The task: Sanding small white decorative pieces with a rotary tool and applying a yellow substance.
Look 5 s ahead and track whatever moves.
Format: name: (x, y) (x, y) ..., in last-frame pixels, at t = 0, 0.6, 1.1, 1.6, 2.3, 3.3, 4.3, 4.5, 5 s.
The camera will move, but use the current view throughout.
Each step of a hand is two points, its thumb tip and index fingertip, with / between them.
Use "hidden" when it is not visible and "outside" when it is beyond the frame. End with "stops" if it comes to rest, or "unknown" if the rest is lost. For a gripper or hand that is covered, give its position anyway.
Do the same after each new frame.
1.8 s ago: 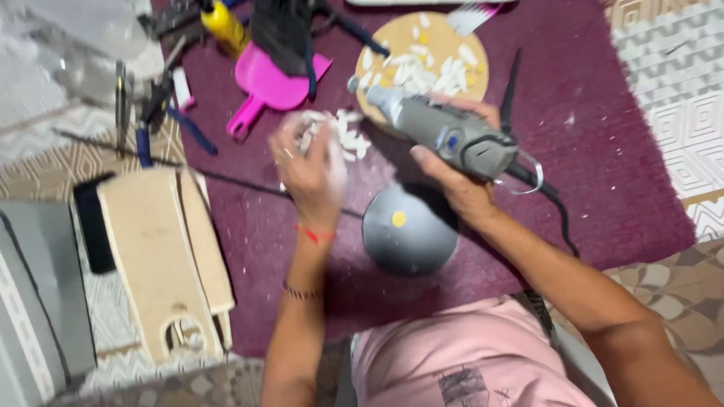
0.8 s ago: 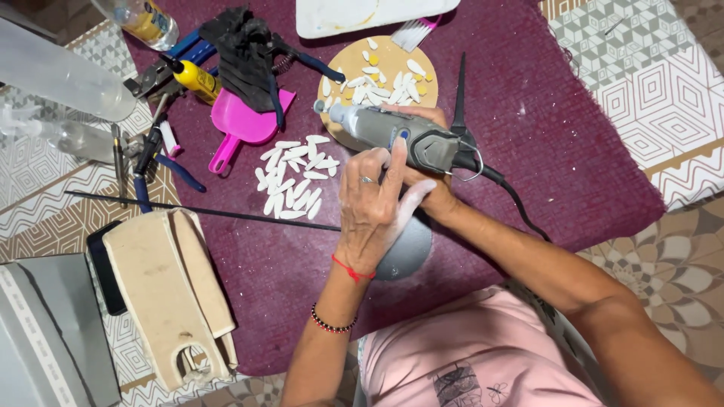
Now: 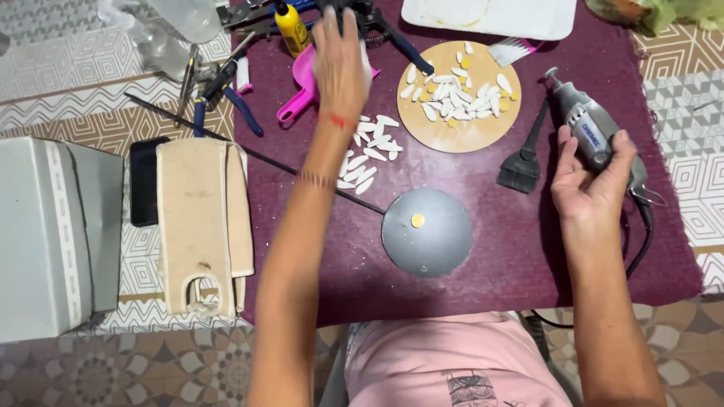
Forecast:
gray rotary tool: (595, 131) (608, 137) (608, 137) (608, 137) (608, 137) (520, 122) (556, 124) (557, 117) (570, 111)
small yellow disc: (417, 220) (417, 220) (417, 220) (417, 220) (417, 220) (417, 220) (417, 220) (418, 226) (394, 151)
black cloth: (353, 14) (425, 71) (515, 144) (415, 94) (298, 102) (327, 88) stops
right hand: (620, 128)/(594, 127) (570, 144)/(557, 142) (465, 103)/(465, 80) (371, 133)/(403, 66) (657, 148)/(603, 146) (536, 143)/(578, 98) (585, 114)/(572, 108) (589, 112)/(580, 111) (589, 109)/(595, 116)

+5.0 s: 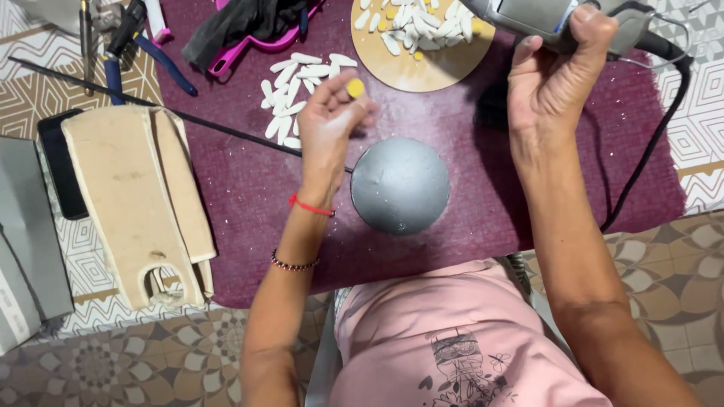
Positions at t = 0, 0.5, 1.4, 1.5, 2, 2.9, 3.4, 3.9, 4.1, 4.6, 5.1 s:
gray rotary tool: (554, 16) (554, 3) (508, 103) (487, 112) (505, 75) (476, 87) stops
left hand: (367, 103)/(356, 73) (340, 86)/(357, 73) (364, 88)/(351, 87) (360, 89)/(348, 86) (352, 91)/(348, 81) (348, 91)/(344, 82) (348, 90)/(344, 83) (349, 92)/(345, 84) (347, 91)/(343, 83) (349, 91)/(343, 79) (354, 94)/(345, 90)
right hand: (580, 7)/(585, 17) (603, 12)/outside (484, 126)/(518, 59) (463, 138)/(496, 78) (515, 77)/(507, 58) (471, 95)/(482, 56) (467, 97)/(479, 58) (470, 96)/(479, 58) (468, 97)/(476, 59) (475, 92)/(487, 53) (474, 101)/(486, 58)

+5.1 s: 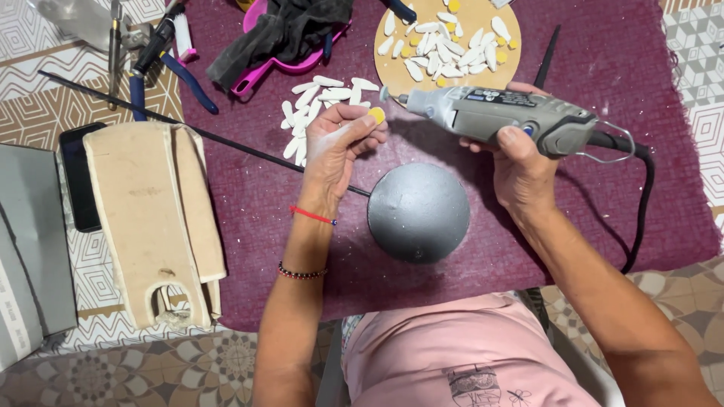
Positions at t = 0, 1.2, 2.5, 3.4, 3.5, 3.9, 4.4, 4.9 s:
left hand: (375, 120)/(366, 116) (371, 119)/(367, 114) (373, 121)/(370, 116) (372, 120)/(367, 115) (371, 121)/(368, 116) (370, 121)/(367, 115) (371, 121)/(368, 115) (365, 113)/(363, 100)

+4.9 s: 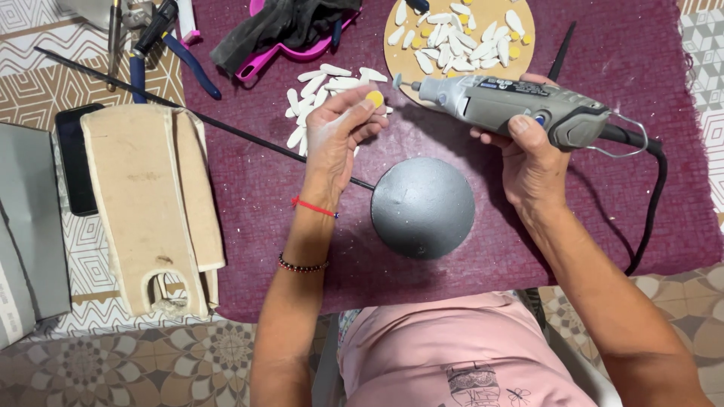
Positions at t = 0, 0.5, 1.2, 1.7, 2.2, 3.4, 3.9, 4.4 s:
left hand: (372, 103)/(371, 90) (381, 107)/(378, 101) (378, 108)/(375, 105) (377, 106)/(373, 104) (373, 104)/(369, 104) (373, 105)/(371, 105) (369, 103)/(365, 103) (374, 105)/(375, 100)
right hand: (517, 117)/(527, 74) (511, 126)/(524, 81) (505, 132)/(518, 85) (504, 131)/(519, 86) (502, 132)/(517, 87) (502, 130)/(518, 85) (501, 131)/(515, 88) (510, 123)/(523, 82)

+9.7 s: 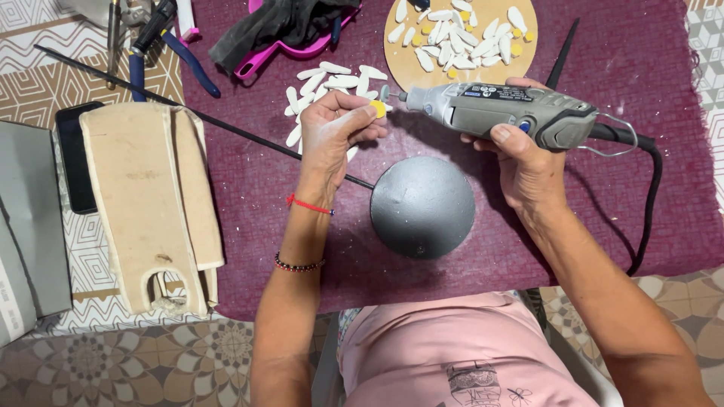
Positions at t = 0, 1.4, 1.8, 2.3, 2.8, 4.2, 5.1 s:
gray rotary tool: (507, 112) (522, 103) (515, 110) (508, 112) stops
left hand: (375, 109)/(368, 106) (374, 102)/(374, 96) (379, 108)/(377, 100) (374, 106)/(371, 104) (369, 104)/(365, 103) (375, 110)/(372, 107) (364, 102)/(361, 91)
right hand: (498, 133)/(513, 85) (518, 122)/(533, 77) (506, 130)/(522, 81) (498, 134)/(515, 86) (498, 135)/(514, 85) (496, 132)/(513, 84) (496, 127)/(509, 82)

